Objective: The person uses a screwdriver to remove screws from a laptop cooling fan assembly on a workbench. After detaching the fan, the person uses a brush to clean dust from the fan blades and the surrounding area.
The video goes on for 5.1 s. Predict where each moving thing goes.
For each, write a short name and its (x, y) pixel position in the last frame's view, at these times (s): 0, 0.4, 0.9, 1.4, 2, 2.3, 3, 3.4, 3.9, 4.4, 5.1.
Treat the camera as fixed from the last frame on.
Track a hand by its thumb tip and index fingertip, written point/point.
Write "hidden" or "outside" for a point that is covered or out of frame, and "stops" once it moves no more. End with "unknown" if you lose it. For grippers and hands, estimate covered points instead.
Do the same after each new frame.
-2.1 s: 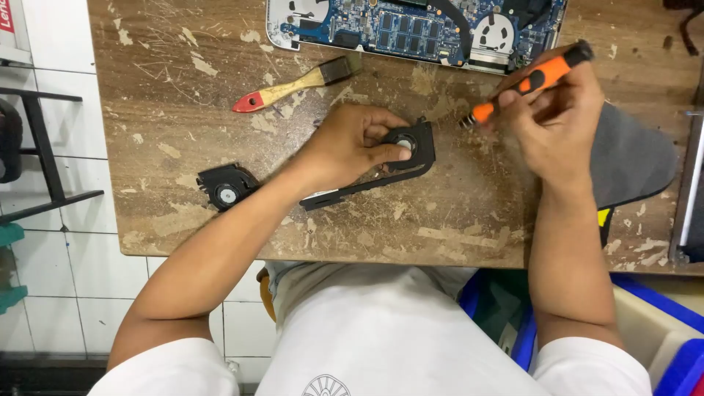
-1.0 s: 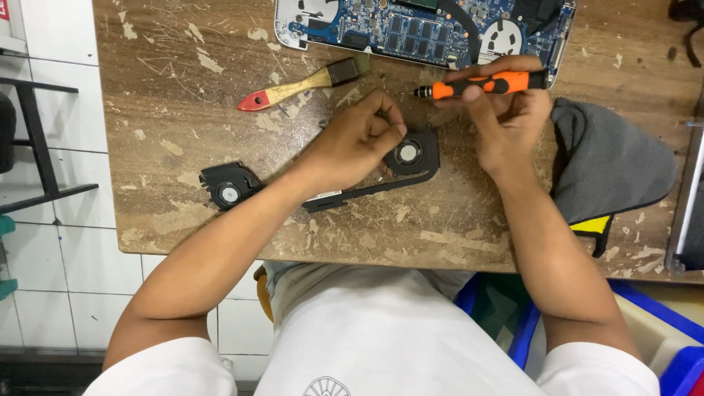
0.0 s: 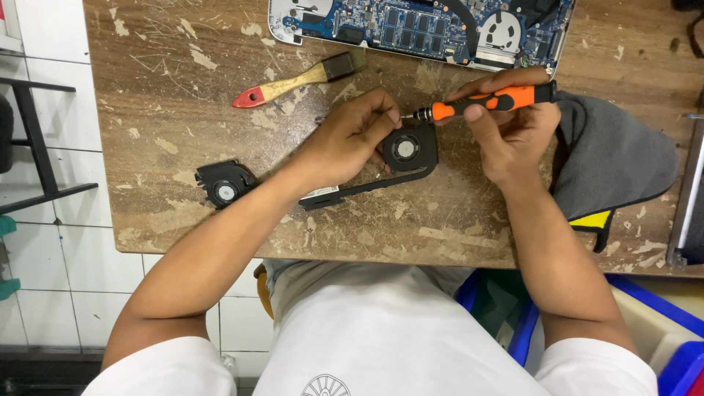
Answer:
orange and black screwdriver: (484, 103) (485, 104) (483, 111) (479, 116) (500, 106) (531, 100) (518, 112) (514, 116) (497, 123) (464, 143) (451, 133)
left hand: (393, 120)/(395, 131) (392, 120)/(396, 129) (392, 119)/(394, 129) (390, 116)/(393, 128) (393, 111)/(400, 122) (414, 148)/(416, 124) (412, 142)/(413, 130) (407, 136)/(413, 131) (405, 135)/(414, 132) (404, 136)/(415, 133) (403, 130)/(416, 127)
right hand: (469, 104)/(485, 89) (468, 106)/(486, 91) (463, 115)/(481, 101) (458, 123)/(476, 109) (469, 109)/(512, 82) (510, 103)/(625, 55) (484, 118)/(596, 79) (482, 123)/(580, 83) (465, 132)/(542, 101) (449, 148)/(493, 128) (450, 141)/(491, 139)

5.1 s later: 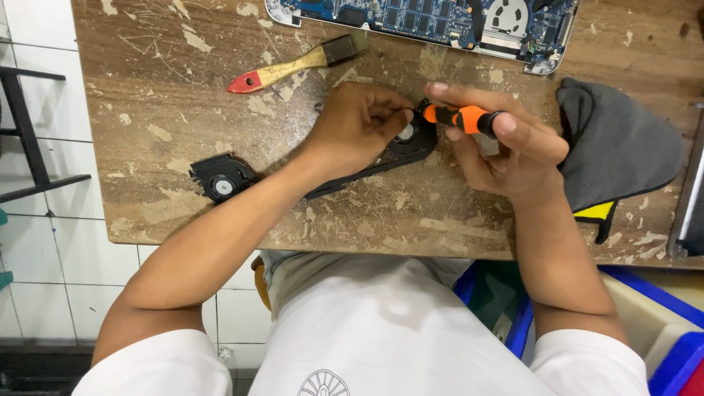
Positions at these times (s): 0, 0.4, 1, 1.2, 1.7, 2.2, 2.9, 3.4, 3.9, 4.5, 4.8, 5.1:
orange and black screwdriver: (460, 118) (453, 118) (445, 112) (451, 98) (449, 105) (436, 112) (446, 108) (453, 102) (446, 111) (446, 103) (443, 107) (445, 100)
left hand: (407, 118)/(419, 115) (407, 113)/(418, 114) (402, 104)/(414, 97) (400, 108)/(413, 100) (399, 107)/(415, 99) (396, 102)/(414, 94) (392, 106)/(413, 100) (389, 96)/(410, 96) (391, 91)/(412, 92) (385, 92)/(409, 94) stops
right hand: (457, 127)/(505, 122) (451, 132)/(481, 125) (438, 119)/(452, 99) (435, 108)/(476, 79) (433, 116)/(452, 83) (426, 121)/(427, 108) (423, 124)/(445, 101) (430, 115)/(447, 87) (434, 115)/(440, 97) (427, 113)/(446, 88) (431, 113)/(444, 96) (438, 113)/(467, 87)

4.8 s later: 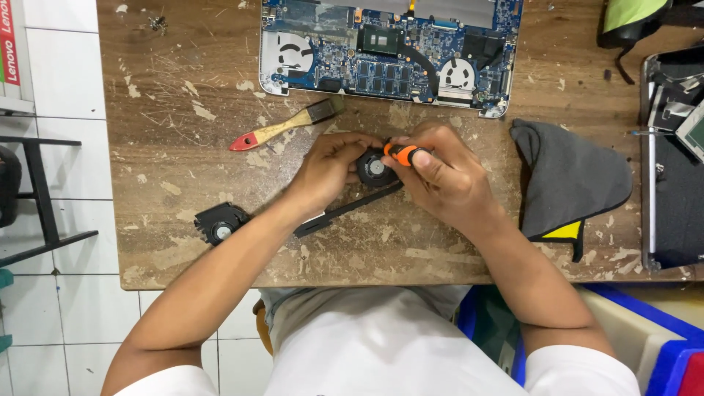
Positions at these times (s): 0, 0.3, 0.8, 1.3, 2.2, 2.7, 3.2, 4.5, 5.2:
orange and black screwdriver: (403, 154) (406, 148) (407, 150) (409, 158) (441, 147) (433, 144) (427, 145) (410, 154) (441, 132)
left hand: (364, 141)/(383, 141) (361, 140)/(381, 140) (362, 141)/(382, 141) (363, 140)/(382, 141) (371, 151)/(385, 145) (373, 158)/(387, 152) (372, 155)/(386, 150) (368, 159)/(383, 153) (376, 155)/(387, 147)
right hand: (397, 158)/(399, 146) (405, 158)/(419, 137) (395, 158)/(413, 136) (394, 161)/(414, 154) (419, 153)/(476, 144) (417, 154)/(472, 133) (412, 155)/(459, 134) (396, 161)/(420, 141) (416, 142)/(491, 121)

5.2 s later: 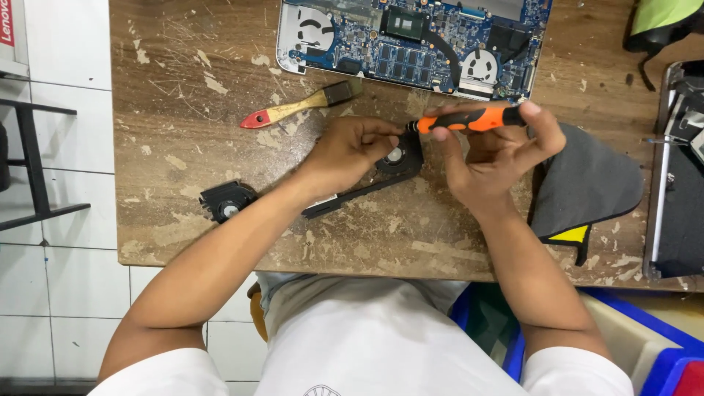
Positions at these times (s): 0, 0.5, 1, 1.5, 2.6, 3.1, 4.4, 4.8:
orange and black screwdriver: (468, 120) (441, 105) (455, 102) (462, 103) (464, 104) (464, 105) (462, 108) (455, 114)
left hand: (392, 141)/(404, 135) (397, 145)/(401, 143) (384, 133)/(388, 129) (376, 121)/(375, 103) (381, 119)/(382, 107) (387, 119)/(385, 112) (389, 126)/(383, 119) (385, 132)/(383, 122)
right hand: (438, 130)/(524, 111) (430, 113)/(483, 105) (440, 108)/(494, 104) (451, 104)/(502, 103) (454, 102)/(507, 97) (456, 104)/(508, 92) (454, 110)/(508, 96) (441, 120)/(494, 97)

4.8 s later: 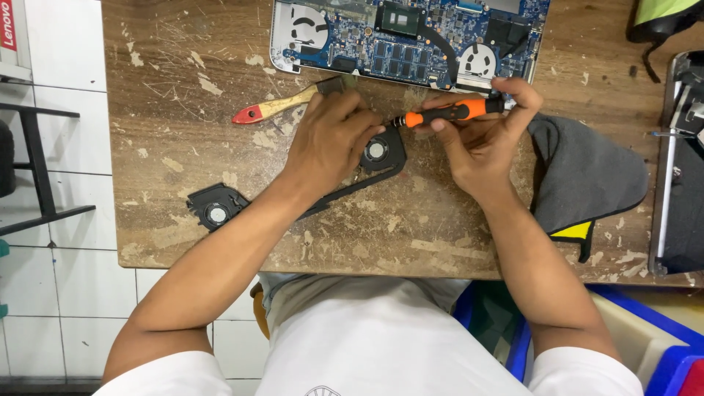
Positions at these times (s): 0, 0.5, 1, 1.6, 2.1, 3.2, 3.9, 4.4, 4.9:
orange and black screwdriver: (449, 112) (465, 107) (466, 108) (464, 110) (471, 108) (470, 112) (469, 113) (463, 115) (451, 133)
right hand: (436, 119)/(488, 94) (458, 110)/(511, 93) (462, 109)/(517, 96) (458, 113)/(514, 98) (468, 111)/(518, 98) (458, 117)/(524, 98) (455, 116)/(521, 97) (448, 122)/(513, 84) (438, 140)/(503, 96)

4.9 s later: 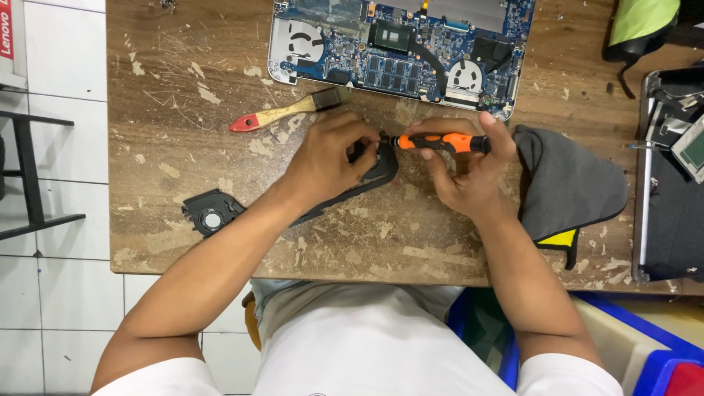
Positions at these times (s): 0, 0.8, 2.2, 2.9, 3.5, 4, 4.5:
orange and black screwdriver: (440, 142) (453, 143) (484, 144) (492, 137) (473, 145) (467, 148) (449, 156)
black dual cooling fan and heat pipe assembly: (316, 209) (313, 211) (318, 217) (381, 228) stops
left hand: (376, 144)/(378, 141) (366, 163)/(366, 126) (385, 186)/(376, 150) (405, 160)/(407, 140) (394, 153)/(396, 136) stops
right hand: (428, 149)/(488, 108) (436, 155)/(504, 119) (465, 155)/(543, 123) (470, 143)/(546, 119) (455, 157)/(526, 134) (443, 158)/(511, 136) (438, 170)/(480, 150)

